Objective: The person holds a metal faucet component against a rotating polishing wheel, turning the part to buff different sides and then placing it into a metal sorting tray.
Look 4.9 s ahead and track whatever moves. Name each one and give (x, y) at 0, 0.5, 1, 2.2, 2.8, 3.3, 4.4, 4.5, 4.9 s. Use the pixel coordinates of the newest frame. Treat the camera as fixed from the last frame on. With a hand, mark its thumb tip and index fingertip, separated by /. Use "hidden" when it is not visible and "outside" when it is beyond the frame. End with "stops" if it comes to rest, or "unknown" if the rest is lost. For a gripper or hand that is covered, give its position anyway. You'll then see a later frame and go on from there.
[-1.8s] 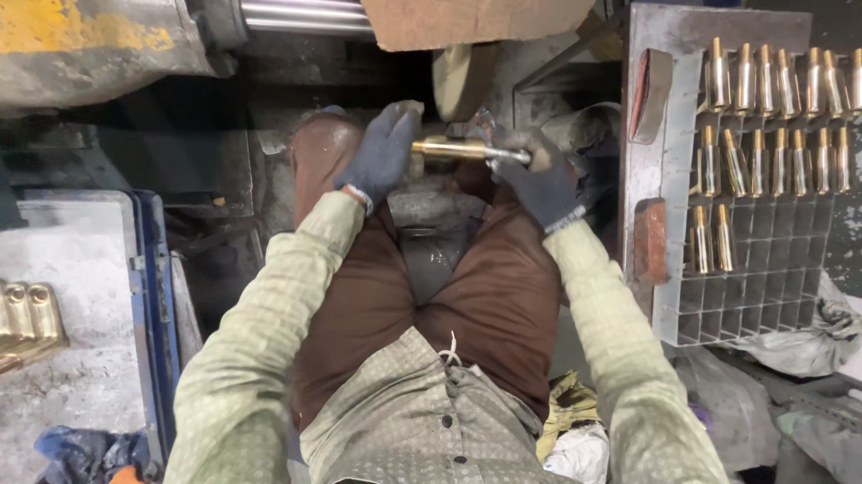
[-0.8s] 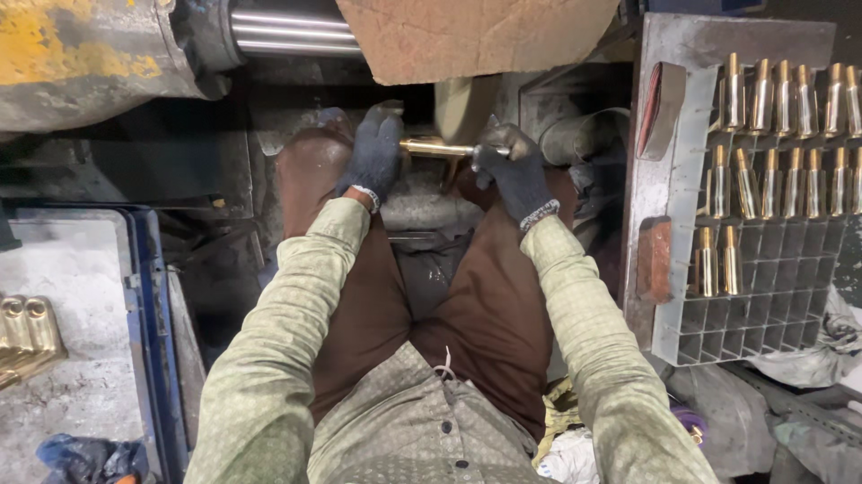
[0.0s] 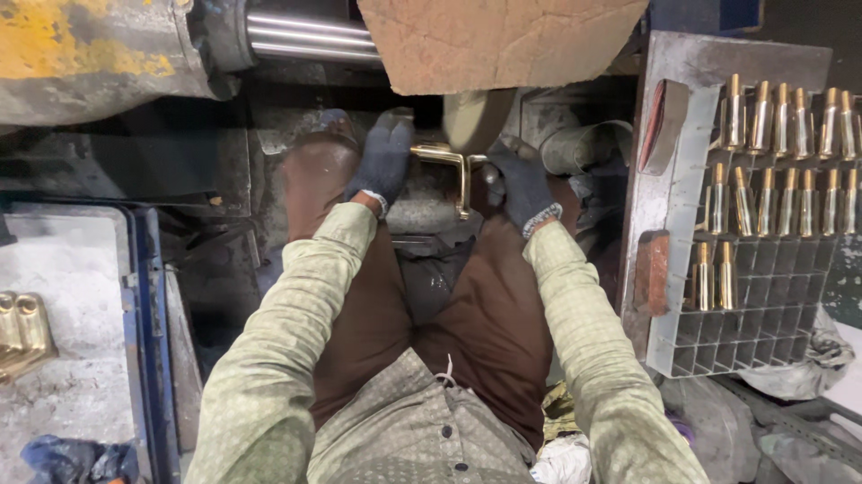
L-shaped brass faucet component: (451, 159) (454, 157) (441, 198) (845, 251) (776, 235) (781, 233) hidden hidden hidden
L-shaped brass faucet component: (34, 332) (34, 332) (34, 332) (34, 332) (34, 332) (34, 332) (34, 332) (34, 332) (108, 305)
short steel rod: (478, 159) (482, 156) (476, 219) (781, 285) (746, 269) (755, 279) hidden hidden hidden
left hand: (405, 128)/(411, 119) (403, 128)/(409, 115) (395, 123)/(410, 110) (434, 230)/(421, 209) (440, 229)/(427, 210) (451, 225)/(440, 204) (81, 253)/outside (11, 297)/outside (42, 326)/(28, 313)
right hand: (492, 150)/(493, 152) (496, 139)/(495, 163) (484, 219)/(478, 210) (778, 293)/(774, 290) (749, 277)/(742, 273) (772, 287)/(758, 286) (454, 207)/(457, 210) (448, 205)/(450, 208) (433, 207)/(432, 206)

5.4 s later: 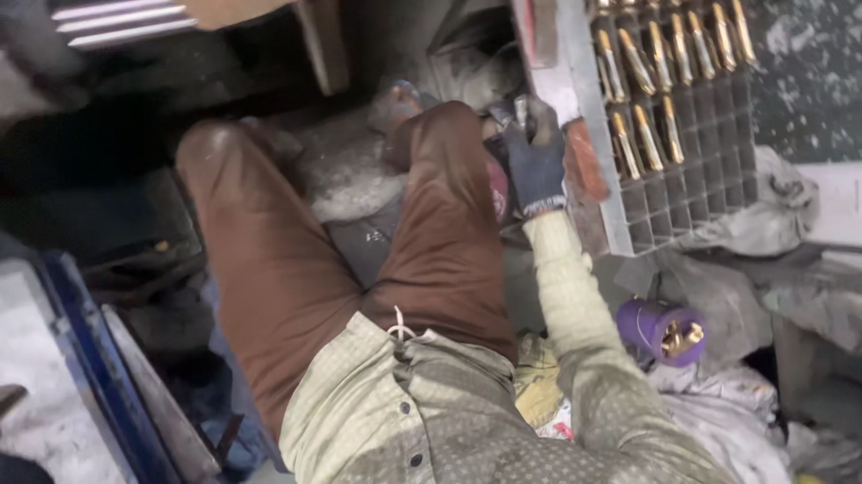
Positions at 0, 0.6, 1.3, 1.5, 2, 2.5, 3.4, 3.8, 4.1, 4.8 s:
L-shaped brass faucet component: (116, 338) (308, 215) (404, 165) (399, 157) (430, 144) (409, 206) (372, 154) (383, 143) (387, 146) (382, 123)
short steel rod: (520, 112) (543, 99) (565, 115) stops
left hand: (44, 378)/(26, 367) (282, 238)/(267, 213) (303, 146)/(347, 150) (309, 126)/(378, 137) (322, 127)/(375, 133) (338, 173)/(361, 171) (318, 152)/(338, 153) (330, 143)/(348, 142) (356, 154)/(349, 143) (326, 127)/(345, 140)
right hand: (510, 122)/(519, 101) (530, 104)/(551, 77) (400, 185)/(403, 166) (392, 166)/(404, 172) (412, 156)/(410, 170) (403, 212)/(408, 199) (383, 152)/(381, 132) (394, 137)/(390, 130) (425, 133)/(417, 136) (394, 110)/(387, 126)

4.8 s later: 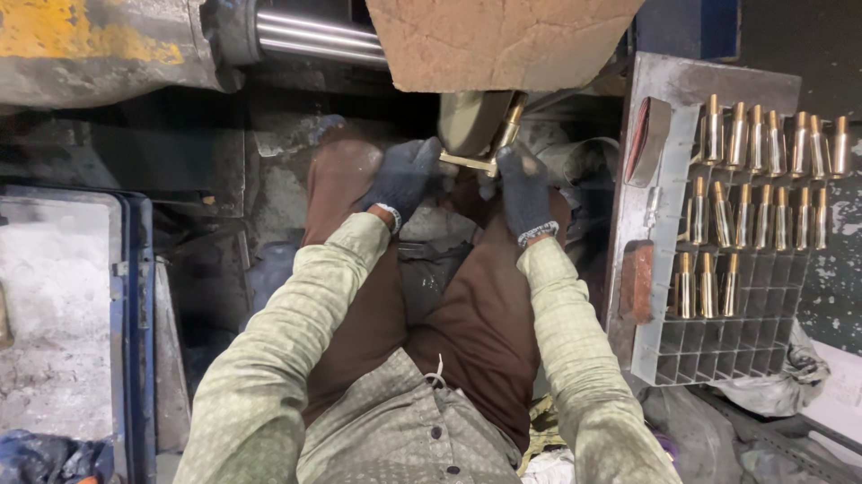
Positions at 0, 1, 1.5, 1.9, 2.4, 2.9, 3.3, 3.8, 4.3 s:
L-shaped brass faucet component: (490, 157) (485, 176) (497, 242) (476, 206) (482, 201) (487, 182) (479, 169) (500, 261) (483, 217)
left hand: (435, 142)/(445, 159) (431, 130)/(447, 154) (456, 177)/(481, 185) (464, 151)/(476, 168) (470, 146)/(471, 169) (460, 180)/(456, 170) (456, 179)/(454, 164) (508, 242)/(496, 200) (483, 199)/(478, 164)
right hand: (502, 149)/(490, 161) (496, 173)/(487, 179) (497, 263)/(517, 230) (519, 189)/(498, 189) (523, 185)/(499, 195) (526, 153)/(506, 149) (501, 150)/(488, 149) (521, 244)/(497, 238) (427, 261)/(432, 248)

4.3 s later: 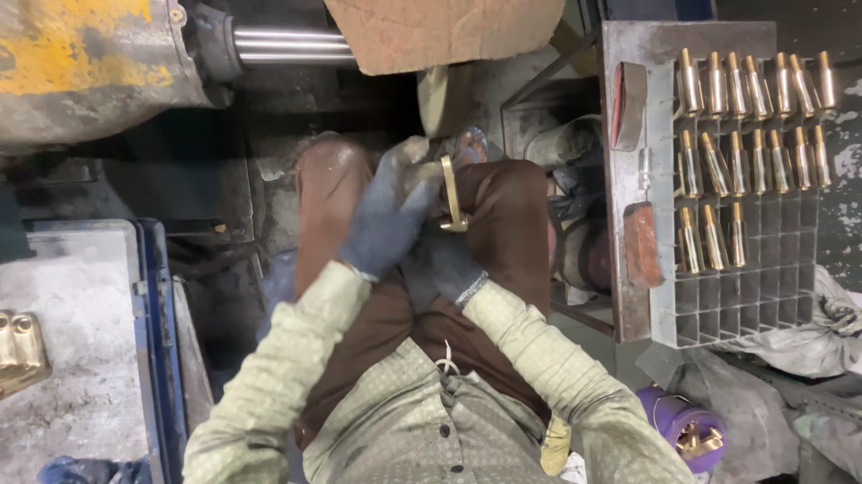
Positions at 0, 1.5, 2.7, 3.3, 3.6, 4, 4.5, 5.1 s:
L-shaped brass faucet component: (453, 199) (401, 145) (441, 169) (443, 173) (444, 166) (437, 158) (464, 207) (461, 137)
left hand: (431, 182)/(422, 147) (377, 102)/(403, 124) (386, 118)/(422, 122) (374, 120)/(416, 130) (374, 121)/(409, 127) (375, 116)/(407, 123) (439, 167)/(449, 153) (431, 145)/(433, 164)
right hand: (404, 252)/(407, 237) (405, 118)/(398, 128) (416, 189)/(423, 191) (422, 202)/(442, 189) (420, 192)/(429, 199) (411, 182)/(418, 180) (433, 253)/(436, 225) (448, 166)/(458, 146)

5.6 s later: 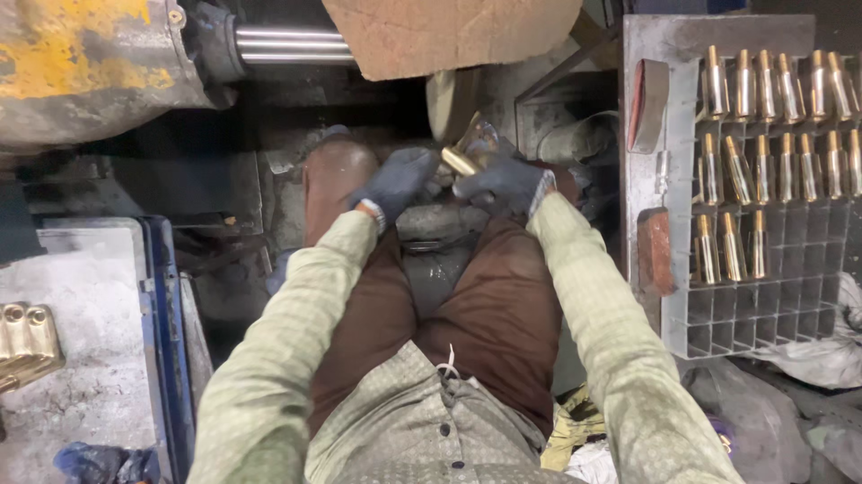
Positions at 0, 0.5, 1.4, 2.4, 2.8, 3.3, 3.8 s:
L-shaped brass faucet component: (461, 160) (477, 226) (456, 153) (373, 218) (379, 219) (388, 215) (416, 193)
short steel rod: (661, 172) (661, 172) (661, 172) hidden hidden (669, 151) (602, 178)
left hand: (433, 155)/(444, 165) (412, 179)/(449, 186) (386, 145)/(411, 144) (400, 177)/(417, 188) (399, 176)/(412, 194) (398, 178)/(408, 204) (405, 172)/(417, 175)
right hand: (460, 194)/(473, 199) (479, 275)/(481, 254) (448, 169)/(451, 178) (658, 167)/(678, 154) (656, 164)/(664, 168) (663, 165)/(675, 159) (629, 185)/(615, 181)

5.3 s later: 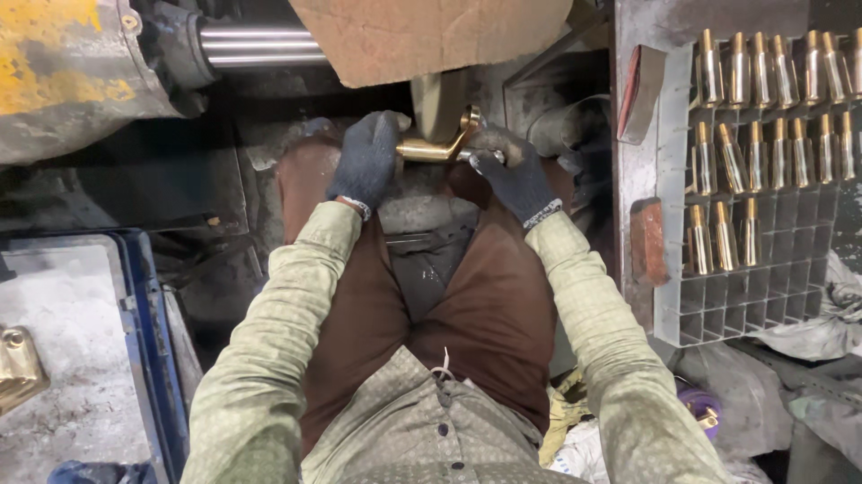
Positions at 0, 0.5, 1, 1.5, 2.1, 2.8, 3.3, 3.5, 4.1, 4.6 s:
L-shaped brass faucet component: (438, 148) (430, 146) (452, 196) (453, 154) (454, 149) (439, 152) (435, 154) (437, 150) stops
short steel rod: (480, 156) (470, 149) (497, 211) (499, 156) (493, 156) (479, 153) (476, 153) (475, 150) (477, 148) (469, 148)
left hand: (391, 116)/(406, 124) (387, 113)/(401, 119) (401, 159)/(409, 141) (403, 122)/(412, 121) (398, 123)/(407, 120) (392, 123)/(400, 121) (389, 126)/(399, 126) (396, 125)/(402, 125) (395, 119)/(398, 112) (392, 127)/(400, 126)
right hand: (476, 156)/(474, 144) (477, 136)/(482, 150) (493, 211)/(492, 194) (492, 163)/(504, 143) (484, 161)/(484, 146) (481, 143)/(481, 147) (485, 135)/(483, 140) (483, 144)/(481, 145) (483, 132)/(482, 143) (482, 131)/(476, 138)

